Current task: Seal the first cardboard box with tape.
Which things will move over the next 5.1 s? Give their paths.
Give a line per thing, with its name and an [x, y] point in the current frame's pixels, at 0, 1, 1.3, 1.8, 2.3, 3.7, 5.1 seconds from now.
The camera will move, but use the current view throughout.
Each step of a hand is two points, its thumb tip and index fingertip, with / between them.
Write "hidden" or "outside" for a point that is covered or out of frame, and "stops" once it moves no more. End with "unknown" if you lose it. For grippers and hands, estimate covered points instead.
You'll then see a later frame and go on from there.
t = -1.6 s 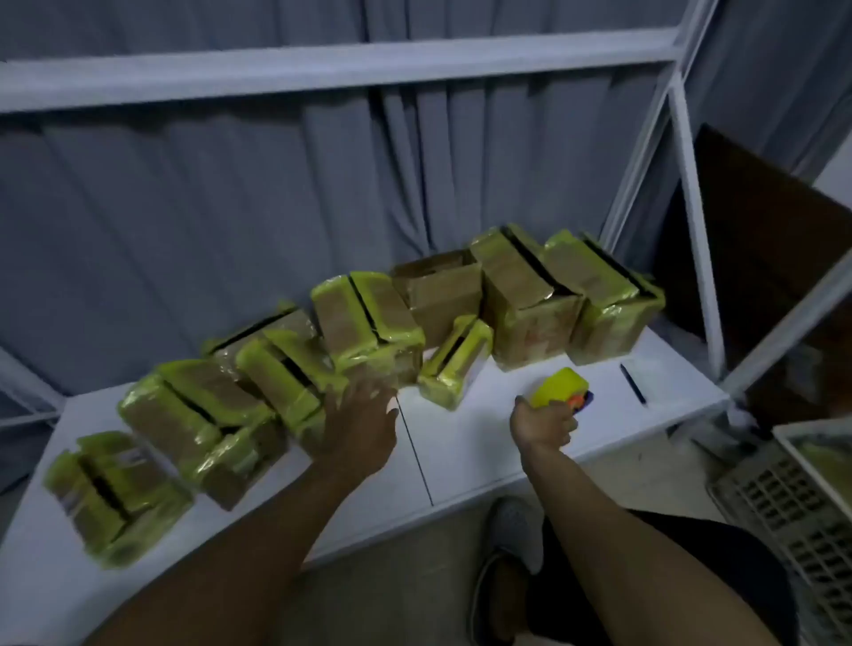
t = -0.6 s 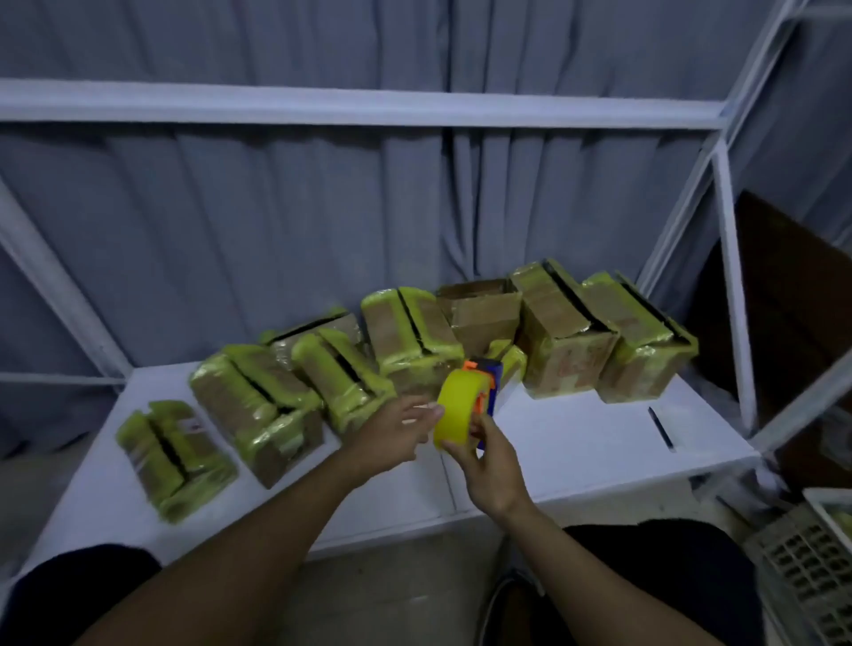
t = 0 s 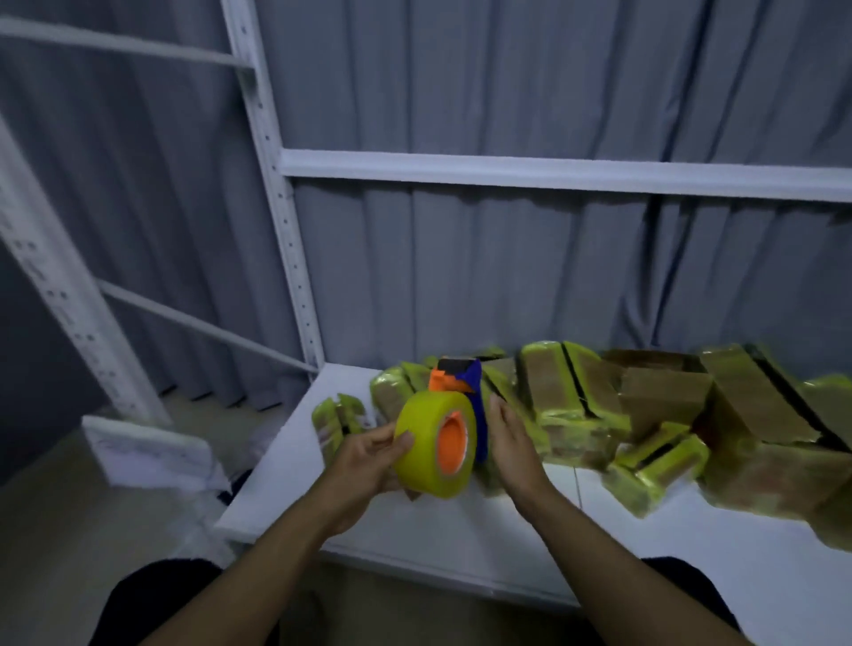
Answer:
blue and orange tape dispenser with yellow tape: [443, 433] [397, 437] [398, 431] [422, 441] [507, 489] [509, 515] [488, 505]
small yellow-taped cardboard box with red and white label: [339, 424] [345, 439] [350, 462] [380, 494] [443, 528] [486, 555] [486, 555]
left hand: [409, 435]/[422, 425] [342, 469]/[352, 446] [352, 501]/[352, 487] [359, 533]/[358, 470] [416, 547]/[429, 513] [447, 473]/[457, 478] [428, 481]/[428, 487]
right hand: [488, 396]/[478, 390] [383, 428]/[398, 437] [385, 431]/[401, 428] [407, 440]/[430, 438] [490, 487]/[512, 484] [517, 568]/[519, 525] [494, 541]/[501, 513]

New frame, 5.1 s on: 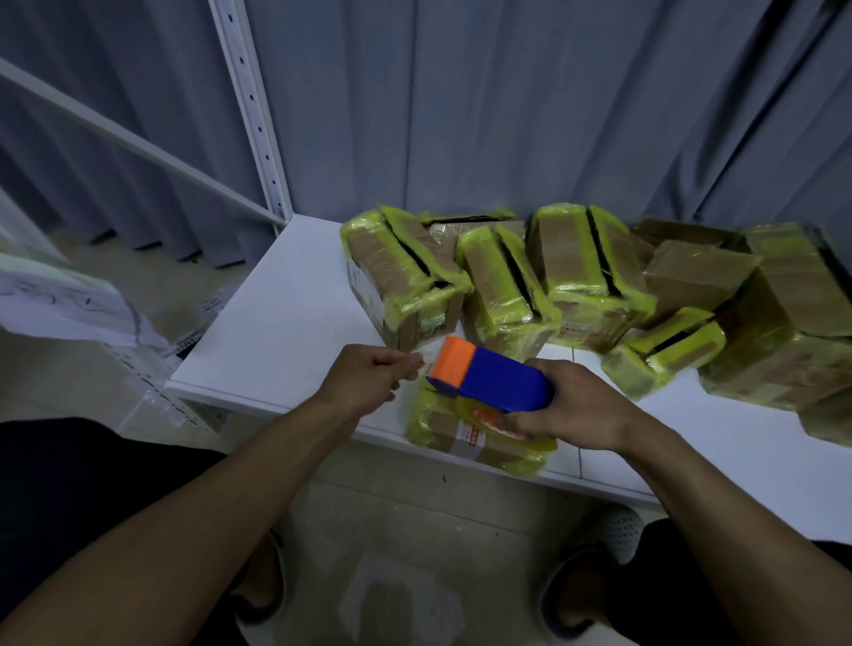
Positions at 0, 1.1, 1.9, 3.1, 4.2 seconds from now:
blue and orange tape dispenser with yellow tape: [491, 384] [482, 389] [496, 388] [519, 404] [505, 398]
small yellow-taped cardboard box with red and white label: [477, 432] [477, 432] [476, 427] [474, 426] [455, 419]
left hand: [418, 352]/[418, 359] [411, 396]/[400, 405] [426, 386]/[429, 394] [439, 432]/[431, 374] [429, 435]/[420, 379]
right hand: [496, 424]/[506, 393] [458, 374]/[510, 378] [481, 370]/[512, 367] [497, 378]/[541, 398] [487, 376]/[516, 397]

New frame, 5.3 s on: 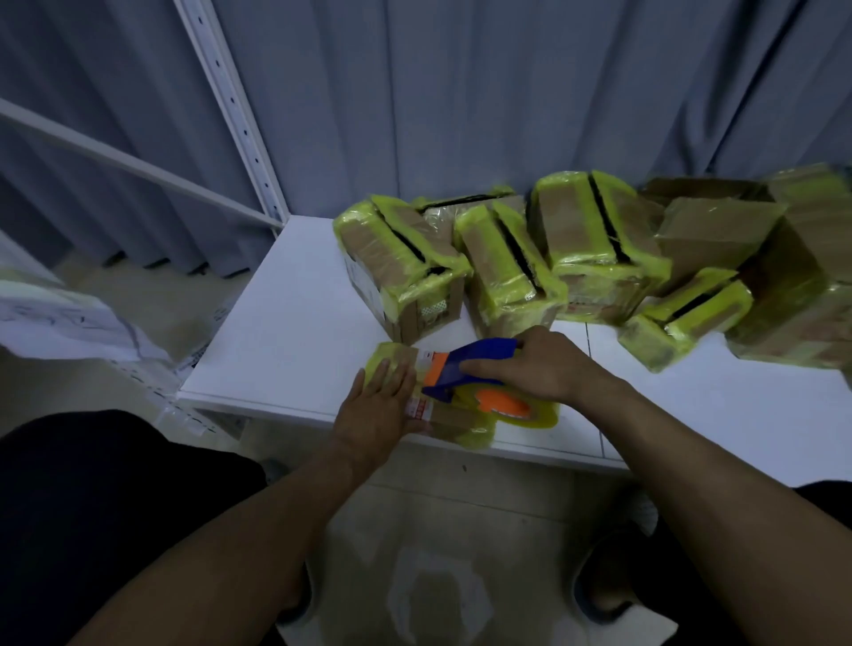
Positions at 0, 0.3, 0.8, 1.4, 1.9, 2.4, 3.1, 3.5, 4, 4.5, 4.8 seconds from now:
blue and orange tape dispenser with yellow tape: [485, 380] [506, 383] [485, 390] [493, 395] [490, 403] [486, 405] [552, 434] [540, 439] [505, 428] [491, 432] [517, 429]
small yellow-taped cardboard box with red and white label: [427, 398] [434, 396] [416, 396] [412, 394] [394, 385] [384, 377] [391, 380] stops
left hand: [429, 424]/[411, 365] [434, 426]/[418, 363] [413, 425]/[395, 390] [438, 429]/[423, 373] [414, 421]/[399, 363] [440, 435]/[423, 371] [436, 433]/[423, 373] [430, 446]/[422, 373] [422, 434]/[420, 372] [423, 428]/[425, 377] [422, 456]/[421, 399]
right hand: [460, 363]/[498, 372] [482, 368]/[527, 382] [456, 375]/[499, 381] [476, 378]/[510, 390] [471, 389]/[497, 406] [474, 393]/[496, 407] [536, 415]/[563, 437] [521, 428]/[550, 446] [480, 413]/[518, 433] [474, 437]/[520, 426] [493, 418]/[542, 436]

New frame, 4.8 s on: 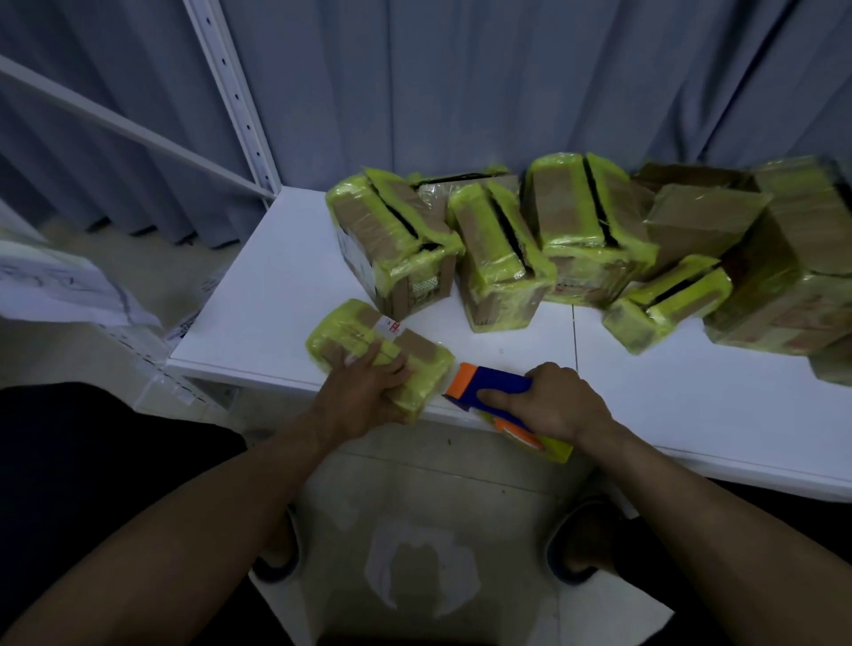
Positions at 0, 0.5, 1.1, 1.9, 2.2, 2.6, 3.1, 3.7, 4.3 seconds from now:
blue and orange tape dispenser with yellow tape: [501, 401] [550, 398] [525, 424] [487, 469] [481, 461] [481, 463] [482, 451] [474, 444] [479, 423]
small yellow-taped cardboard box with red and white label: [379, 356] [440, 380] [435, 355] stops
left hand: [409, 425]/[409, 372] [458, 455]/[470, 407] [425, 419]/[447, 383] [414, 430]/[423, 434] [412, 430]/[420, 434] [413, 429]/[420, 435] [399, 404]/[409, 420] [385, 405]/[383, 411] [353, 387]/[352, 392]
right hand: [478, 390]/[524, 408] [539, 384]/[567, 413] [513, 419]/[539, 430] [476, 482]/[508, 481] [477, 478]/[505, 473] [478, 482]/[504, 470] [482, 468]/[495, 453] [468, 454]/[496, 453] [466, 427]/[500, 426]

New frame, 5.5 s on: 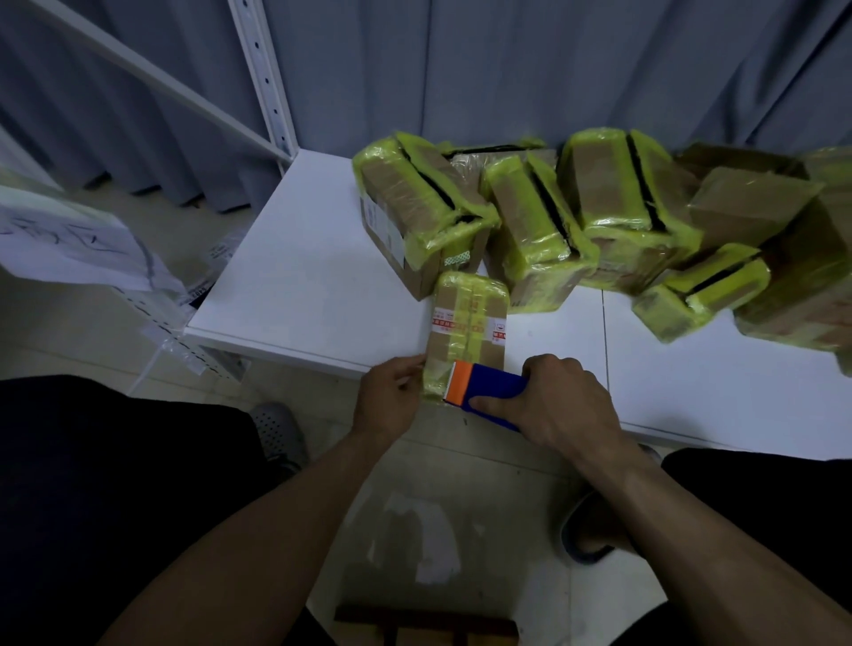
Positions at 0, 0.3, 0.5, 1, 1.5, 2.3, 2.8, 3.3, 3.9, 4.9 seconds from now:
blue and orange tape dispenser with yellow tape: [493, 394] [496, 395] [497, 398] [523, 416] [532, 414] [551, 425] [539, 422] [566, 442] [527, 413] [548, 426]
small yellow-taped cardboard box with red and white label: [467, 333] [467, 334] [467, 335] [467, 339] [471, 338] [466, 340] [464, 336] [464, 343] [461, 344] [480, 355]
left hand: [420, 377]/[423, 359] [432, 390]/[444, 361] [428, 390]/[444, 368] [430, 393]/[439, 374] [450, 405]/[465, 374] [444, 399]/[459, 378] [460, 412]/[469, 394] [455, 401]/[460, 391] [443, 404]/[457, 376] [446, 410]/[466, 385]
right hand: [469, 398]/[526, 396] [472, 401]/[525, 389] [473, 405]/[525, 392] [506, 429]/[555, 415] [511, 424]/[562, 415] [534, 435]/[584, 428] [520, 432]/[568, 421] [555, 455]/[598, 444] [516, 423]/[556, 406] [523, 429]/[567, 425]

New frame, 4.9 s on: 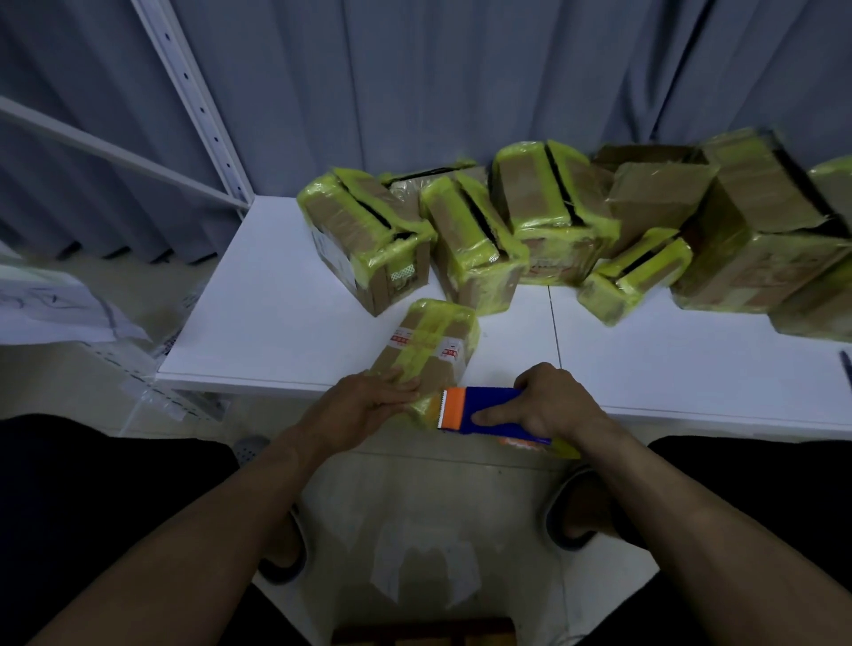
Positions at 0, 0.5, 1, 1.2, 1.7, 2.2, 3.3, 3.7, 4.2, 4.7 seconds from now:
blue and orange tape dispenser with yellow tape: [494, 413] [506, 397] [492, 374] [495, 369] [500, 363] [508, 363] [489, 385] [474, 403] [464, 406] [462, 408]
small yellow-taped cardboard box with red and white label: [426, 357] [422, 350] [421, 346] [412, 347] [382, 347] [453, 366] [419, 335] stops
left hand: [402, 412]/[418, 387] [403, 406]/[415, 390] [399, 417]/[423, 373] [367, 409]/[414, 371] [396, 365]/[387, 331] [446, 432]/[466, 375] [413, 375]/[417, 344] [406, 377]/[417, 382] [388, 375]/[401, 391] [398, 378]/[403, 380]
right hand: [470, 418]/[513, 409] [490, 405]/[538, 401] [480, 379]/[518, 385] [484, 372]/[521, 382] [487, 366]/[523, 376] [500, 355]/[531, 381] [473, 389]/[503, 387] [462, 423]/[493, 413] [455, 424]/[474, 410] [452, 428]/[474, 413]

